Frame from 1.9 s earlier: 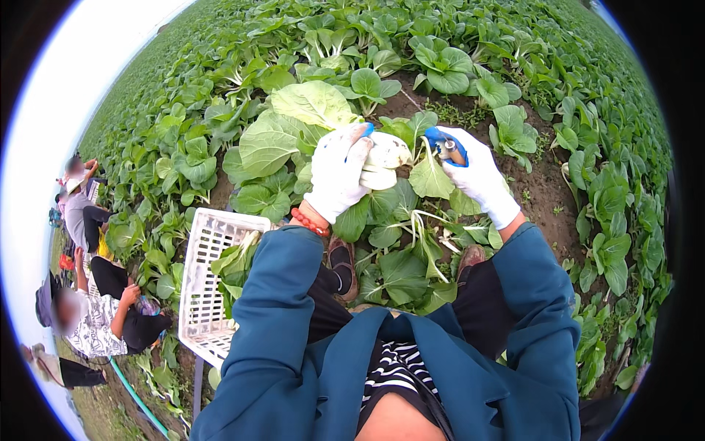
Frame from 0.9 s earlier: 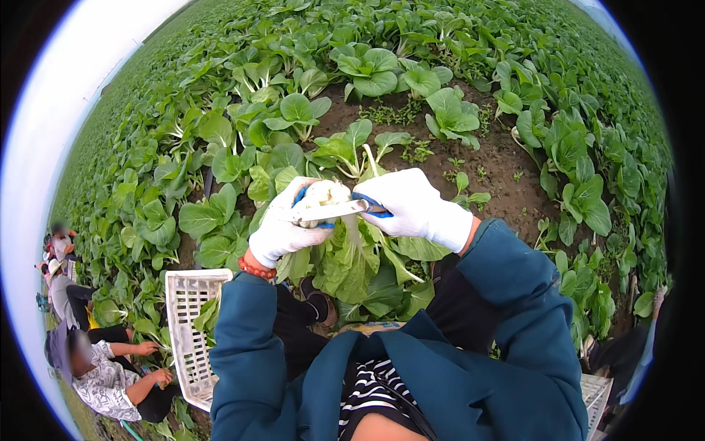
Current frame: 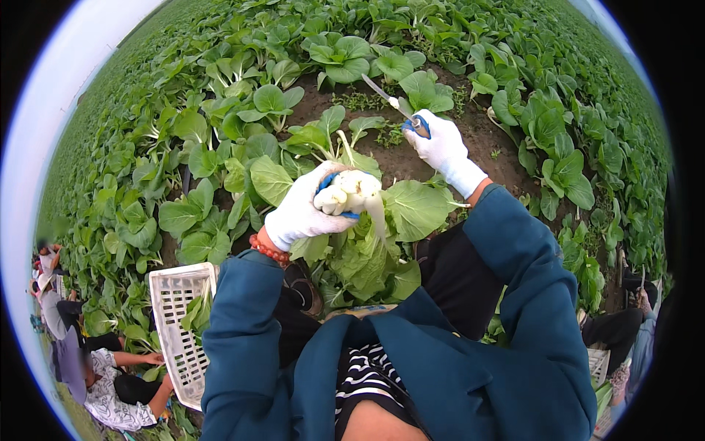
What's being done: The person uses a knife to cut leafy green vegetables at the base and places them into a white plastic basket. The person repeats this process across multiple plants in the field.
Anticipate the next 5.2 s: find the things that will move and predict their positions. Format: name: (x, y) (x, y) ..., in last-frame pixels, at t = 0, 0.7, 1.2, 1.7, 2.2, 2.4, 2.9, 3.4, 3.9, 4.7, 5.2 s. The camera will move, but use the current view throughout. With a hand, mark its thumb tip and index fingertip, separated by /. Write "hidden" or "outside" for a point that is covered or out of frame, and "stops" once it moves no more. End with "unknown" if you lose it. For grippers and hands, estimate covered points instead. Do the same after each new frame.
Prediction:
curved knife with wooden handle: (397, 106) (427, 96) (393, 106) (380, 112) (395, 115) (409, 112) (393, 103) (392, 100) (405, 118) (349, 173) (347, 169)
bunch of bok choy: (352, 220) (123, 211) (138, 316) (201, 350) (219, 350) (227, 348) (225, 345) (221, 350) (211, 339) stops
left hand: (353, 225)/(353, 173) (101, 287)/(94, 272) (138, 366)/(131, 353) (216, 374)/(215, 377) (248, 360)/(236, 361) (257, 363)/(243, 363) (260, 383)/(241, 380) (256, 380)/(236, 375) (273, 361)/(263, 358) (189, 295)/(194, 295) (323, 146)/(332, 122)
right hand: (404, 132)/(414, 126) (413, 103)/(414, 103) (387, 110)/(392, 113) (375, 122)/(375, 122) (392, 120)/(390, 119) (405, 118)/(401, 117) (389, 109)/(383, 107) (388, 108)/(382, 106) (400, 116)/(399, 115) (355, 199)/(351, 181) (347, 181)/(351, 175)

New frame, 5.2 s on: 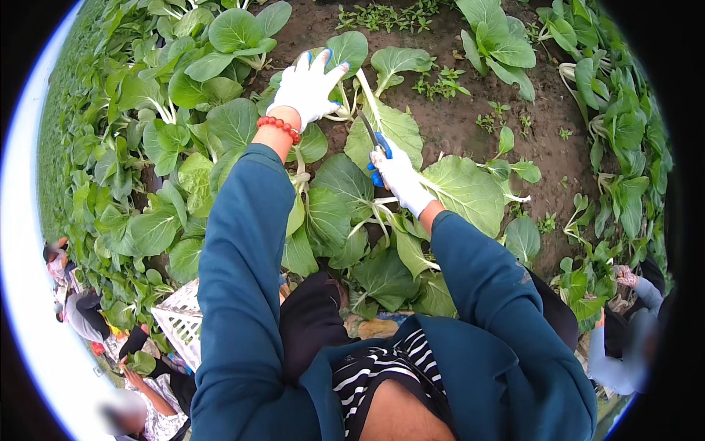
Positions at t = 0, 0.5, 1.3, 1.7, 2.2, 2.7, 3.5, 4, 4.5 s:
curved knife with wooden handle: (370, 132) (363, 132) (357, 136) (398, 127) (415, 161) (343, 185) (312, 169) (308, 176) (322, 174)
small bok choy plant: (339, 83) (330, 115) (312, 125) (326, 127) (292, 208) (253, 212) (251, 235) (250, 232) (245, 241)
leafy bok choy plant: (303, 204) (303, 204) (303, 204) (303, 204) (303, 204) (303, 204) (248, 202) (259, 200) (257, 206)
left hand: (332, 102)/(344, 62) (328, 135)/(319, 134) (310, 128)/(303, 125) (308, 158)/(311, 140) (385, 242)/(374, 174) (308, 193)/(298, 184) (277, 219)/(276, 210) (275, 224)/(274, 212) (273, 229)/(272, 218)
right hand: (372, 156)/(375, 139) (361, 150)/(366, 133) (359, 158)/(362, 142) (399, 135)/(399, 118) (395, 196)/(398, 160) (353, 212)/(353, 195) (326, 177)/(313, 168) (315, 183)/(305, 175) (334, 195)/(331, 180)

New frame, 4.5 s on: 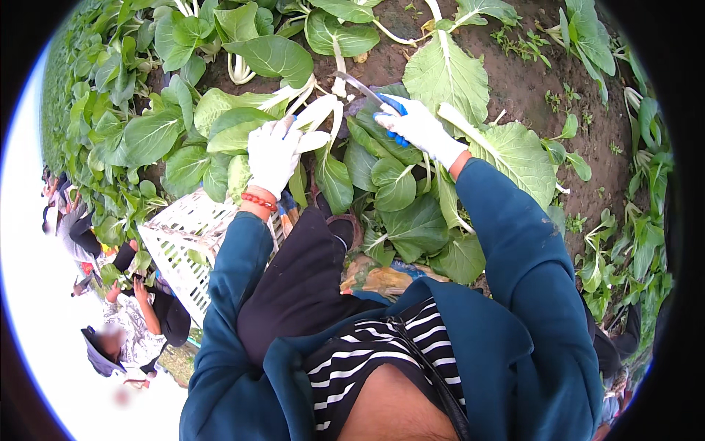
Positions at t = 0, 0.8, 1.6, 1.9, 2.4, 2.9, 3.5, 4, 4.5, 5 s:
curved knife with wooden handle: (369, 93) (389, 71) (544, 13) (337, 106) (333, 86) (328, 93) (343, 73) outside (59, 345) (113, 350)
small bok choy plant: (259, 154) (244, 198) (219, 153) (227, 138) (235, 148) (236, 150) (227, 169) (202, 222) (158, 319) (197, 330)
leafy bok choy plant: (284, 114) (285, 142) (208, 133) (220, 114) (225, 129) (226, 134) (213, 162) (190, 213) (134, 312) (180, 323)
slender bok choy plant: (242, 46) (242, 46) (242, 46) (242, 46) (254, 106) (257, 108) (241, 121) (270, 75) (115, 225) (162, 293)
left hand: (297, 145)/(298, 132) (291, 180)/(278, 152) (260, 143)/(259, 110) (272, 123)/(278, 105) (272, 132)/(273, 116) (269, 134)/(267, 121) (256, 169)/(252, 139) (246, 223)/(224, 177) (198, 307)/(116, 308) (217, 340)/(166, 295)
right hand: (380, 119)/(377, 102) (358, 88)/(372, 51) (498, 24)/(523, 6) (349, 139)/(347, 106) (340, 103)/(336, 83) (336, 112)/(334, 99) (329, 90)/(337, 66) (319, 48)/outside (147, 369)/(33, 269) (164, 376)/(103, 316)

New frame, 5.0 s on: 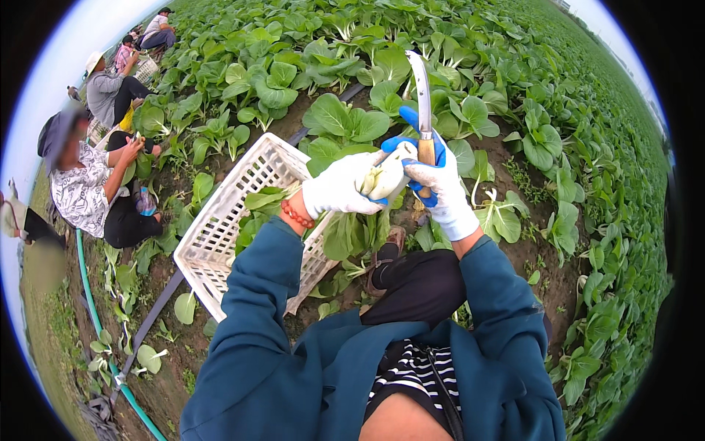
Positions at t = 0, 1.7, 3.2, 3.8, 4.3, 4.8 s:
curved knife with wooden handle: (425, 123) (543, 217) (427, 201) (592, 218) (609, 261) (613, 280)
small bok choy plant: (347, 198) (280, 250) hidden hidden hidden hidden
leafy bok choy plant: (342, 182) (269, 244) hidden hidden hidden hidden
slender bok choy plant: (358, 160) (270, 231) hidden hidden hidden hidden
gray cloth rag: (427, 219) (427, 219) (427, 219) (556, 238) (555, 302) (560, 317)
left hand: (380, 211)/(394, 160) (306, 247)/(297, 236) (294, 230)/(291, 225) (355, 149)/(351, 128) (407, 320)/(405, 305) (402, 323)/(401, 312)
right hand: (408, 164)/(407, 114) (541, 214)/(537, 206) (437, 214)/(436, 206) (576, 220)/(576, 221) (594, 262)/(596, 255) (600, 276)/(604, 271)

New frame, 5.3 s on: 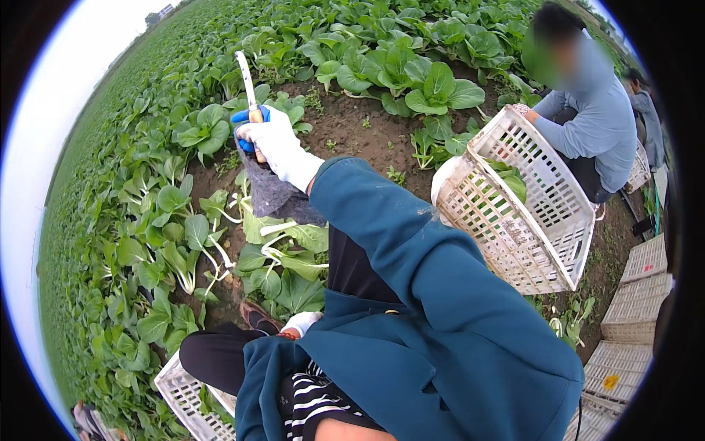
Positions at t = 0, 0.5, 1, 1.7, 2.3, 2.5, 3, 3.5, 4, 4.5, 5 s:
curved knife with wooden handle: (251, 99) (274, 96) (245, 84) (220, 75) (180, 109) (150, 141) (247, 52) (321, 121) (349, 138) (317, 137) (298, 145)
gray cloth rag: (275, 193) (278, 176) (289, 170) (227, 131) (219, 164) (213, 183) (198, 200) (175, 125) (204, 102) stops
broad-leaved bok choy plant: (284, 110) (284, 110) (284, 110) (284, 110) (284, 110) (284, 110) (284, 110) (284, 110) (284, 110) (268, 125) (264, 137)
low stool wrapped in printed sacking: hidden hidden (356, 318) hidden hidden hidden (286, 268) stops
left hand: (325, 324)/(322, 319) (330, 325)/(327, 322) (344, 334)/(339, 329) (326, 262)/(325, 266) (216, 180)/(196, 165) (209, 187)/(208, 172) (184, 201)/(192, 191) (159, 115)/(157, 117) (313, 125)/(318, 122) (277, 141)/(282, 137) (263, 162)/(268, 156)
right hand: (241, 129)/(243, 121) (259, 116)/(256, 103) (249, 104)/(244, 94) (216, 94)/(218, 89) (180, 133)/(176, 128) (158, 164)/(153, 160) (241, 71)/(243, 63) (315, 126)/(322, 124) (341, 141)/(349, 142) (315, 144)/(322, 138) (300, 152)/(302, 146)

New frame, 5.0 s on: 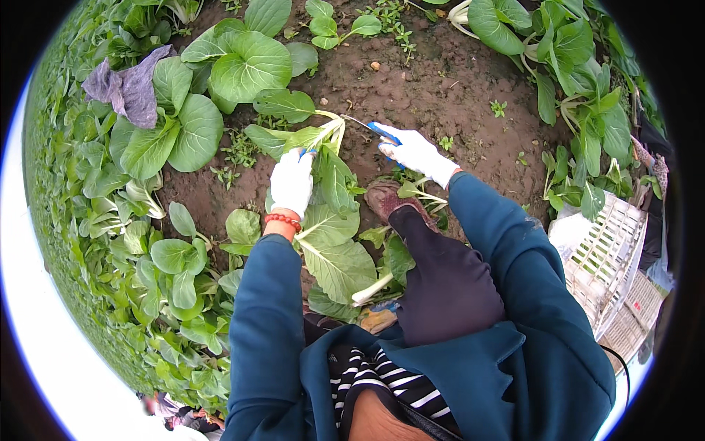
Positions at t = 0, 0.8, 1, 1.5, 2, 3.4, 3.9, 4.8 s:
curved knife with wooden handle: (368, 127) (351, 131) (357, 134) (363, 130) (356, 145) (234, 294) (260, 321) (258, 323)
broad-leaved bok choy plant: (311, 143) (301, 151) (311, 148) (307, 163) (287, 199) (232, 327) (248, 375) (257, 379)
dark green bok choy plant: (204, 340) (204, 340) (204, 340) (204, 340) (204, 340) (204, 340) (227, 360) (238, 367)
left hand: (305, 169)/(312, 155) (304, 178)/(307, 165) (309, 180)/(313, 164) (316, 209)/(320, 187) (343, 225)/(312, 182) (260, 305)/(243, 295) (257, 357)/(255, 357) (264, 359)/(259, 357)
right hand: (380, 150)/(374, 125) (363, 149)/(357, 135) (360, 151)/(356, 136) (356, 140)/(360, 130) (352, 173)/(349, 156) (244, 304)/(244, 293) (265, 327)/(263, 317) (265, 327)/(258, 318)

